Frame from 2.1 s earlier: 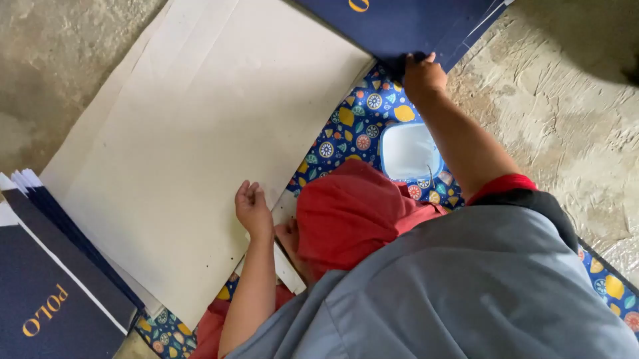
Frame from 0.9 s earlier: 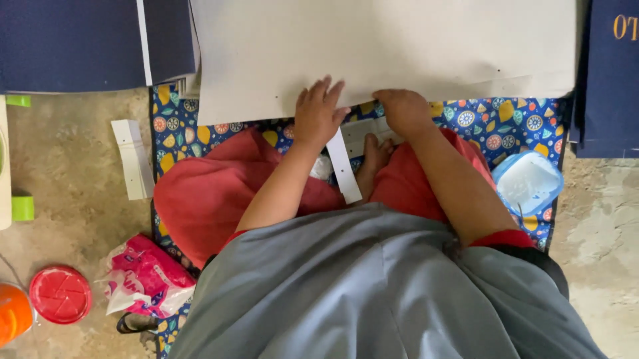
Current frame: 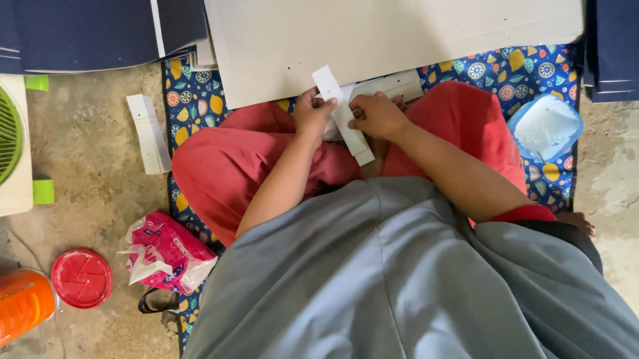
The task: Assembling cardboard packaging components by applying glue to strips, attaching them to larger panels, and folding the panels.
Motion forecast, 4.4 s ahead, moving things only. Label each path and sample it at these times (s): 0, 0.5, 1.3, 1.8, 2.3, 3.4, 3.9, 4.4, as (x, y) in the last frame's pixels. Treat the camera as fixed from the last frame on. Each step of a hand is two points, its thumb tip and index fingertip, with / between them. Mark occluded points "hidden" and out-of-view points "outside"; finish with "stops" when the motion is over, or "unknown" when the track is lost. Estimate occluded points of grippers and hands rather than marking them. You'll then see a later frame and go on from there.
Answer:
white cardboard strip with holes: (337, 108) (326, 106) (352, 103) (536, 82) (560, 101) (544, 88) (551, 90) (556, 100)
white cardboard strip with holes: (353, 138) (339, 140) (350, 132) stops
blue plastic glue tub: (545, 128) (545, 128) (545, 128) (570, 122) (552, 125) stops
thin glue applicator stick: (540, 156) (540, 156) hidden hidden (539, 158) (545, 133) (563, 131) (548, 120)
left hand: (334, 101)/(320, 91) (338, 111)/(321, 100) (333, 103)/(327, 91) (480, 111)/(471, 76) (510, 123)/(509, 110) (501, 114)/(502, 98) (503, 117)/(504, 100) (500, 122)/(512, 104)
right hand: (349, 126)/(352, 111) (339, 142)/(341, 118) (373, 113)/(364, 98) (555, 121)/(606, 103) (545, 161)/(554, 156) (562, 133)/(555, 137) (595, 138)/(584, 145) (559, 132)/(567, 128)

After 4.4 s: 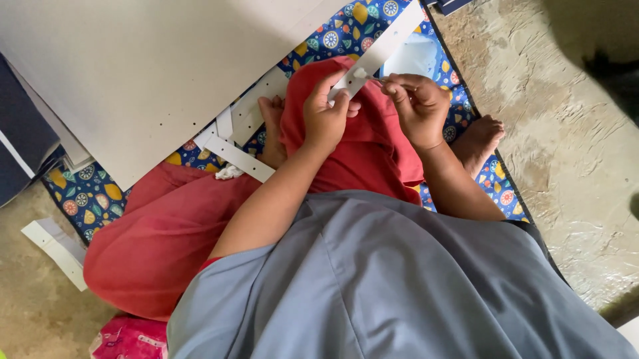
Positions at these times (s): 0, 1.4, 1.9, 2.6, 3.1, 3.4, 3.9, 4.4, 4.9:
white cardboard strip with holes: (376, 54) (376, 59) (377, 59) (373, 59) (208, 81) (156, 138) (134, 151) (134, 154) (160, 133)
thin glue applicator stick: (373, 79) (396, 56) (386, 79) (417, 52) (416, 96) (416, 96) (416, 96) hidden hidden
left hand: (346, 95)/(346, 73) (344, 99)/(346, 77) (342, 97)/(347, 78) (342, 99)/(342, 79) (182, 122)/(188, 110) (154, 168)/(131, 152) (142, 186)/(79, 174) (140, 177)/(75, 164) (159, 154)/(95, 135)
right hand: (388, 86)/(392, 79) (406, 65)/(413, 62) (394, 79)/(397, 78) (435, 60)/(439, 60) (425, 94)/(425, 80) (331, 78)/(317, 63) (183, 147)/(133, 125) (159, 135)/(138, 127) (183, 137)/(152, 117)

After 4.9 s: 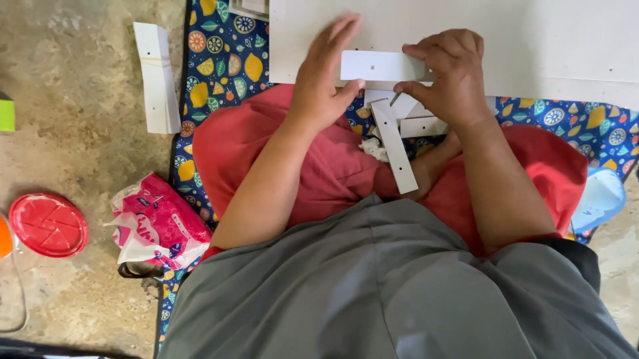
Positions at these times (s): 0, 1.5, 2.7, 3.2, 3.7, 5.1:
white cardboard strip with holes: (387, 67) (349, 31) (341, 72) (341, 73) (350, 77) (351, 78)
left hand: (363, 81)/(358, 21) (331, 69)/(335, 64) (301, 70)/(302, 71) (317, 70)/(305, 74) (318, 77)/(307, 79) (320, 77)/(310, 82)
right hand: (398, 90)/(405, 51) (354, 61)/(354, 44) (348, 88)/(349, 63) (355, 89)/(352, 62) (377, 95)/(376, 67) (382, 93)/(382, 73)

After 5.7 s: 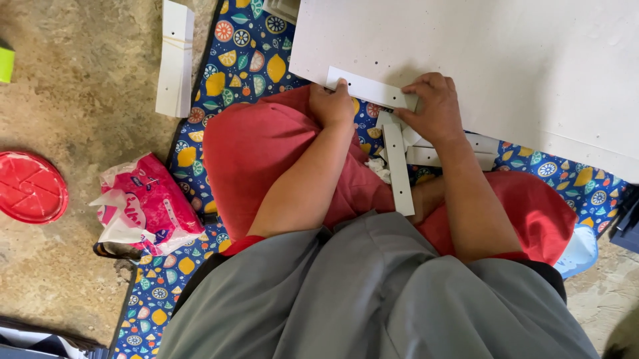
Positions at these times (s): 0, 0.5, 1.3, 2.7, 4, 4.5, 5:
white cardboard strip with holes: (372, 89) (372, 85) (371, 61) (370, 59) (373, 57) (371, 59) (373, 63)
large pale cardboard panel: (477, 60) (477, 60) (489, 49) (493, 43) (501, 57) stops
left hand: (342, 81)/(329, 82) (346, 77)/(333, 76) (344, 54)/(336, 47) (343, 51)/(334, 44) (350, 49)/(331, 38) (350, 50)/(328, 38) (353, 49)/(329, 48)
right hand: (396, 112)/(404, 93) (379, 99)/(377, 88) (389, 77)/(382, 68) (388, 85)/(376, 51) (424, 83)/(422, 81) (413, 86)/(396, 53) (417, 94)/(405, 73)

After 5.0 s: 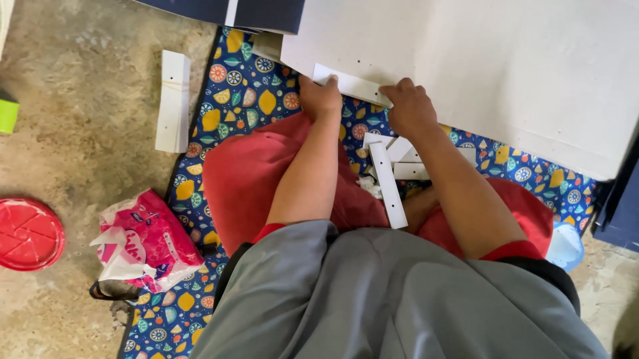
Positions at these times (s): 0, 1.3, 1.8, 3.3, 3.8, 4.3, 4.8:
left hand: (334, 76)/(312, 77) (327, 76)/(312, 77) (324, 76)/(311, 75) (333, 73)/(305, 68) (338, 85)/(294, 67) (340, 87)/(297, 69) (371, 115)/(375, 117)
right hand: (397, 109)/(383, 91) (398, 111)/(389, 96) (396, 109)/(388, 99) (401, 105)/(393, 99) (398, 103)/(395, 96) (395, 93)/(389, 85) (463, 168)/(463, 153)

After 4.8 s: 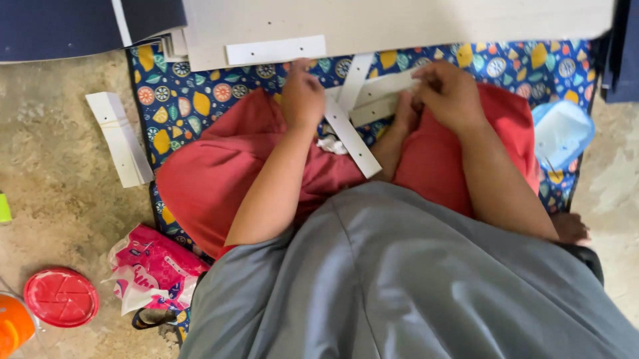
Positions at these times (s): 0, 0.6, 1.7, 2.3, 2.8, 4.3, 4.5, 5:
white cardboard strip with holes: (349, 137) (368, 145) (361, 142) (367, 138) (391, 125) (476, 57) (577, 122) (569, 143)
thin glue applicator stick: (550, 166) (550, 166) (550, 166) (550, 166) (550, 166) (550, 166) (550, 166) (571, 166)
left hand: (311, 82)/(316, 82) (345, 142)/(355, 128) (344, 141)/(348, 125) (350, 147)/(350, 124) (365, 136)/(362, 110) (425, 102)/(433, 77) (515, 149)/(541, 103) (523, 159)/(529, 126)
right hand: (424, 92)/(417, 77) (377, 122)/(375, 112) (375, 141)/(366, 118) (368, 142)/(369, 116) (420, 100)/(419, 61) (570, 142)/(582, 131) (556, 191)/(581, 173) (587, 175)/(588, 169)

